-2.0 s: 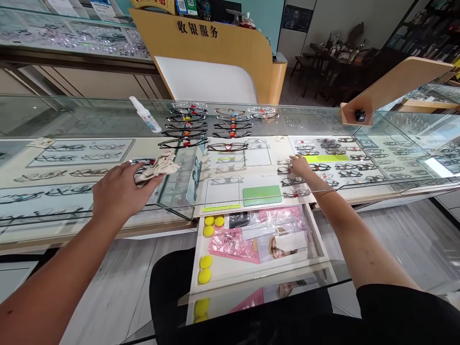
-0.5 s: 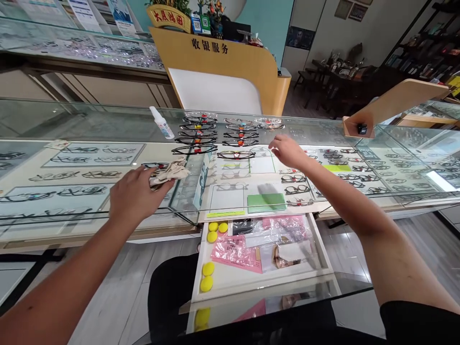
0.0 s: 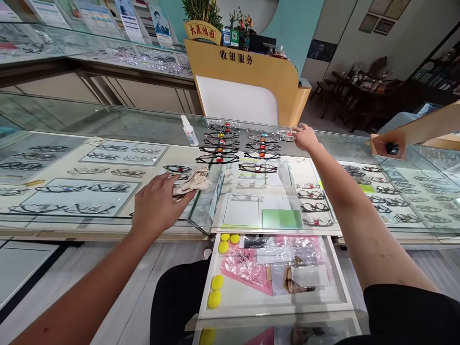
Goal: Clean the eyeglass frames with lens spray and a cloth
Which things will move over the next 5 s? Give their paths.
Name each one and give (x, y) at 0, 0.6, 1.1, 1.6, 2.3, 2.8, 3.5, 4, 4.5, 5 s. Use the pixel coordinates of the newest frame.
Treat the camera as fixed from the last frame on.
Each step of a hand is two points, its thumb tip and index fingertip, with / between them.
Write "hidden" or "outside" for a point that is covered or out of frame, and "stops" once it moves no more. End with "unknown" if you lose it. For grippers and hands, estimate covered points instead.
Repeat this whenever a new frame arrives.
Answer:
clear pinkish eyeglasses: (287, 135) (289, 137) (290, 185) (275, 221) (303, 169) stops
right hand: (295, 140)/(292, 137) (295, 141)/(292, 139) (301, 190)/(284, 186) (284, 222)/(271, 216) (307, 175)/(302, 173) (304, 176)/(302, 173) (303, 176)/(301, 173) (306, 177)/(302, 174) (306, 177)/(303, 176) (295, 184)/(288, 180)

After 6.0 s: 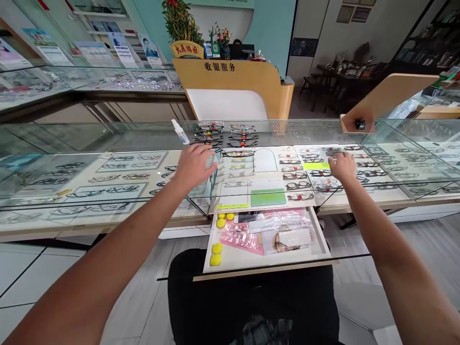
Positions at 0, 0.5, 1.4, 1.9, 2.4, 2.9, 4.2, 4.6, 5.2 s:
beige cleaning cloth: (167, 172) (142, 175) stops
thin dark eyeglasses with red tag: (238, 153) (244, 155) (273, 196) stops
two black round eyeglasses: (209, 144) (209, 144) (209, 144) (209, 144) (209, 144) (209, 144) (233, 191) (247, 221) (236, 191)
left hand: (216, 162)/(216, 156) (243, 155)/(242, 157) (272, 196)/(269, 196) (272, 198)/(271, 198) (230, 185)/(230, 182) (177, 157)/(175, 155) (220, 193)/(232, 188) (235, 222)/(244, 222) (235, 196)/(235, 192)

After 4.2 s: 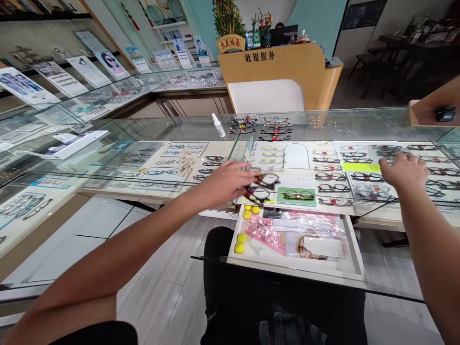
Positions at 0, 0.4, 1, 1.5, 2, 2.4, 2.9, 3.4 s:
two black round eyeglasses: (260, 186) (271, 217) (264, 184) (264, 184) (264, 186) (264, 187) stops
left hand: (247, 187)/(259, 183) (259, 216)/(268, 218) (262, 189)/(262, 186) (259, 189)/(261, 184) (259, 192)/(260, 191) (260, 198)/(261, 197) (200, 165)/(197, 169) (185, 164)/(178, 163)

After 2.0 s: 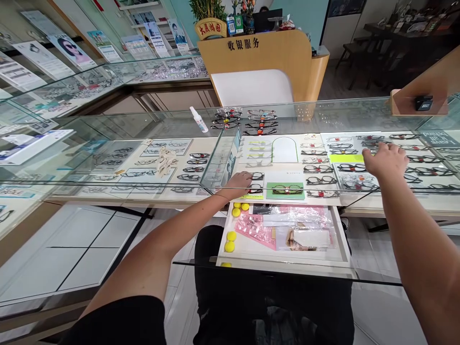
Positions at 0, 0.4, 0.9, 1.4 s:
left hand: (248, 189)/(248, 188) (248, 195)/(249, 194) (180, 165)/(177, 169) (164, 164)/(156, 164)

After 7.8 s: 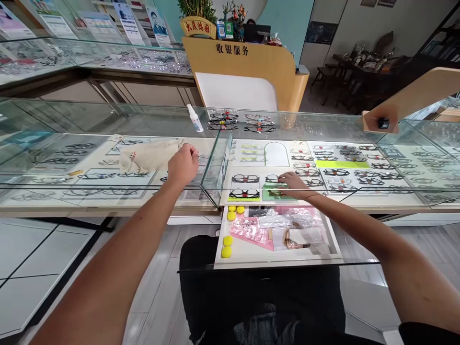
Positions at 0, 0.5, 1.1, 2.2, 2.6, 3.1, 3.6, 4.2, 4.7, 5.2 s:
two dark eyeglasses with orange tags: (259, 127) (259, 127) (255, 126) (257, 137) (258, 142) (260, 206) (274, 166) stops
left hand: (196, 152)/(196, 153) (195, 153)/(196, 155) (199, 151)/(198, 164) (195, 150)/(196, 156) (196, 150)/(197, 155) (201, 151)/(198, 164) (200, 151)/(194, 164) stops
right hand: (278, 188)/(276, 183) (274, 188)/(275, 187) (261, 134)/(259, 132) unknown

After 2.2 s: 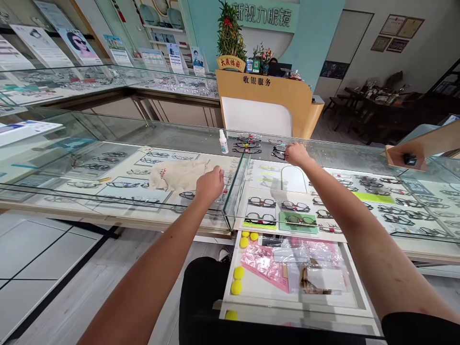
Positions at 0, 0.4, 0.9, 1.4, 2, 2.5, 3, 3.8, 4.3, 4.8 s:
two dark eyeglasses with orange tags: (281, 163) (282, 169) (279, 237) (292, 190) (291, 192) (291, 192) stops
clear eyeglasses with blue tag: (278, 142) (278, 142) (278, 142) (278, 142) (278, 142) (278, 142) (278, 142) (278, 142) (278, 142) (271, 161)

